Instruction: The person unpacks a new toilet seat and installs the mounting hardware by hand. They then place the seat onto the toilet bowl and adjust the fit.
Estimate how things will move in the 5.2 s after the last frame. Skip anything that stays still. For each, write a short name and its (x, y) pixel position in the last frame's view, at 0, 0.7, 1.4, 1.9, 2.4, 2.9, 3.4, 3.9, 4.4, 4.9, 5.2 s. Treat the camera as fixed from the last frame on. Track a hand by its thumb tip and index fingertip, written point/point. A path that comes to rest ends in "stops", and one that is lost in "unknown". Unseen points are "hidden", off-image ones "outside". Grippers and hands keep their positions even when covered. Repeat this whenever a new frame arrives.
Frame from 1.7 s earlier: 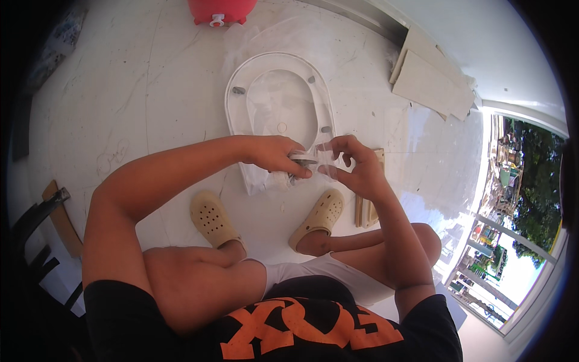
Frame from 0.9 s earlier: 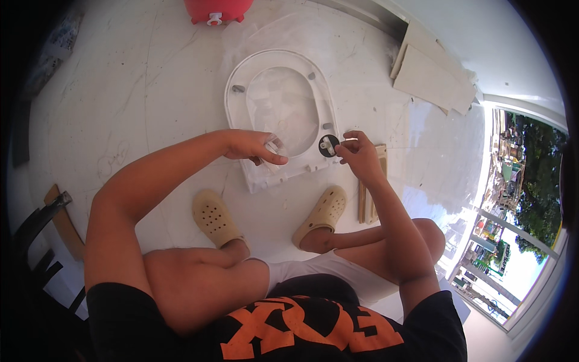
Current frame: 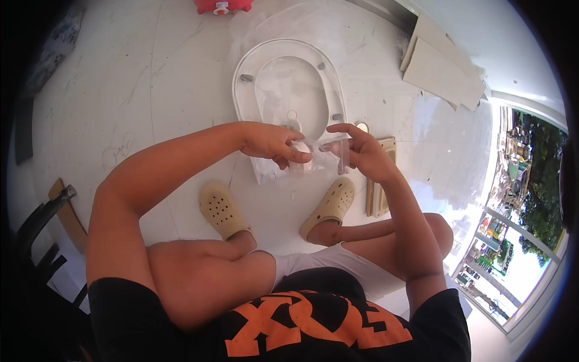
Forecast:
round white seat mounting fitting with bolt and anchor: (301, 152) (310, 143) (312, 140) (330, 136) (346, 125) (344, 121) (329, 125) (326, 136) (325, 138) stops
small clear plastic bag: (324, 153) (327, 147) (326, 143) (325, 136) (315, 124) (278, 80) stops
left hand: (308, 167)/(306, 156) (315, 145)/(312, 133) (316, 141)/(312, 130) (316, 143)/(321, 125) (305, 131)/(299, 120) (314, 108)/(311, 110) (325, 127)/(331, 116) (317, 139)/(328, 128) (314, 142)/(330, 130) (308, 148)/(327, 135) (308, 147)/(329, 133)
right hand: (339, 152)/(331, 128) (326, 147)/(333, 115) (326, 149)/(336, 116) (333, 139)/(343, 118) (348, 123)/(360, 114) (352, 119)/(356, 107) (343, 133)/(346, 111) (351, 139)/(356, 111) (346, 145)/(352, 115) (350, 148)/(354, 122) (348, 147)/(354, 122)

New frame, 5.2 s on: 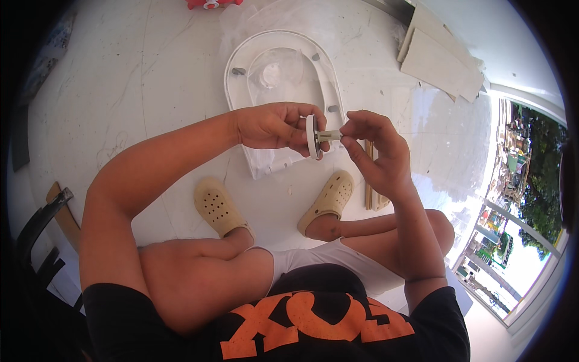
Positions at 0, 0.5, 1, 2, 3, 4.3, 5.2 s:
round white seat mounting fitting with bolt and anchor: (317, 137) (315, 136) (318, 134) (315, 135) (332, 135) (345, 103) (342, 105)
left hand: (302, 143)/(324, 128) (304, 141)/(322, 128) (307, 138)/(323, 126) (305, 141)/(321, 129) (318, 131)/(338, 121) (342, 115)/(330, 103) (339, 107)/(330, 106)
right hand: (344, 143)/(350, 115) (345, 142)/(348, 117) (347, 136)/(351, 114) (344, 140)/(345, 114) (353, 132)/(353, 119) (363, 116)/(367, 110) (363, 119)/(372, 108)

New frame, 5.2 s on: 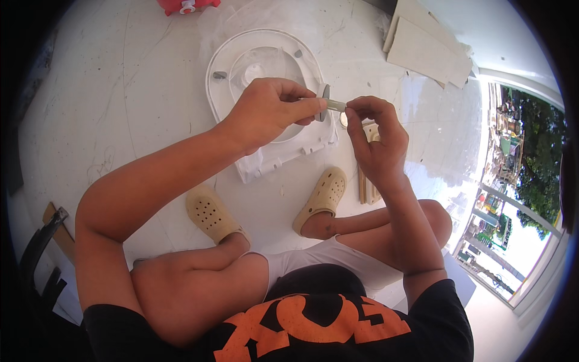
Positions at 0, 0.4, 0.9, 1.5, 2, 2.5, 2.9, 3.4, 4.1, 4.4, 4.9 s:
round white seat mounting fitting with bolt and anchor: (327, 103) (329, 99) (335, 105) (325, 105) (326, 98) (321, 106) (334, 92) (331, 64) (326, 70) (328, 76) (329, 90)
left hand: (323, 105)/(314, 104) (323, 112)/(312, 101) (320, 127)/(325, 108) (319, 111)/(309, 102) (322, 105)/(311, 98) (316, 113)/(305, 105) (334, 108)/(322, 88) (318, 65)/(301, 72) (326, 82)/(303, 78) (323, 83)/(301, 82) (335, 103)/(311, 93)
right hand: (349, 116)/(358, 104) (351, 115)/(360, 105) (352, 118)/(347, 114) (344, 120)/(352, 107) (348, 116)/(359, 99) (343, 122)/(348, 113) (355, 108)/(362, 101) (372, 69)/(375, 47) (349, 73)/(352, 56) (357, 84)/(362, 56) (348, 97)/(348, 73)

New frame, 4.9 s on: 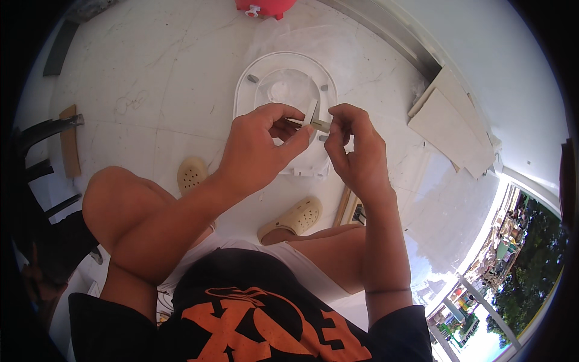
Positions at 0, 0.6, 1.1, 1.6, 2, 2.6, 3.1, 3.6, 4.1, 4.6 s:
round white seat mounting fitting with bolt and anchor: (313, 119) (313, 114) (310, 109) (317, 107) (311, 119) (309, 111) (310, 114) (310, 123) (310, 113) (320, 107)
left hand: (310, 129)/(299, 117) (308, 120)/(297, 115) (306, 127)/(297, 107) (304, 121)/(297, 102) (303, 118)/(295, 118) (304, 126)/(298, 105) (302, 117)/(293, 111) (302, 119)/(298, 123) (304, 127)/(296, 116) (308, 127)/(306, 105)
right hand: (330, 131)/(334, 111) (335, 129)/(343, 109) (328, 123)/(338, 110) (340, 123)/(347, 109) (334, 131)/(342, 118) (329, 128)/(341, 120) (330, 129)/(341, 117) (333, 132)/(341, 122) (329, 127)/(340, 122) (340, 126)/(344, 123)

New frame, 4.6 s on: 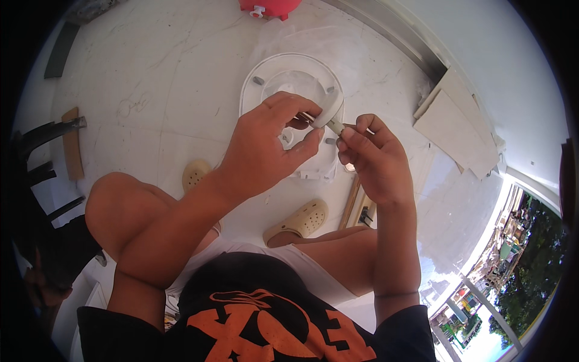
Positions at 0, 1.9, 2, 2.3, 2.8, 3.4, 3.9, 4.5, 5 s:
round white seat mounting fitting with bolt and anchor: (329, 113) (325, 120) (323, 117) (320, 107) (310, 102) (311, 98) (313, 97) (312, 90) (313, 91)
left hand: (318, 134)/(316, 111) (316, 96)/(311, 119) (314, 91)/(309, 117) (308, 79)/(314, 103) (301, 81)/(310, 95) (299, 75)/(309, 93) (302, 72)/(310, 100) (318, 95)/(303, 84) (315, 96)/(300, 90)
right hand: (350, 132)/(353, 129) (348, 135)/(349, 115) (346, 134)/(347, 114) (339, 129)/(342, 106) (332, 124)/(352, 96) (332, 121)/(344, 104) (329, 122)/(342, 109) (334, 113)/(342, 107) (329, 122)/(345, 110)

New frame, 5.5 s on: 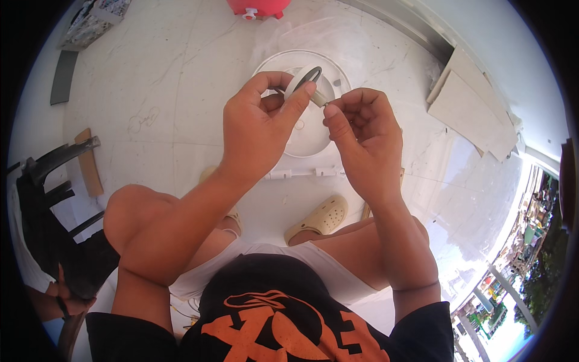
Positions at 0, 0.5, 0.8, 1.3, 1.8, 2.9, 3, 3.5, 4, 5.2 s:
round white seat mounting fitting with bolt and anchor: (306, 87) (306, 91) (310, 91) (305, 90) (304, 90) (308, 99) (308, 97) (315, 92) (307, 88) (310, 85)
left hand: (308, 91)/(293, 85) (307, 96)/(292, 96) (316, 95)/(296, 84) (306, 86)/(294, 91) (307, 97)/(291, 90) (314, 98)/(295, 105) (314, 99)/(295, 104) (318, 102)/(303, 92) (312, 88)/(296, 89) (317, 89)/(296, 89)
right hand: (331, 115)/(342, 104) (326, 119)/(333, 109) (332, 110)/(334, 108) (326, 121)/(334, 112) (325, 115)/(339, 108) (327, 126)/(336, 116) (326, 126)/(340, 115) (340, 110)/(336, 115) (330, 117)/(342, 108) (331, 114)/(350, 103)

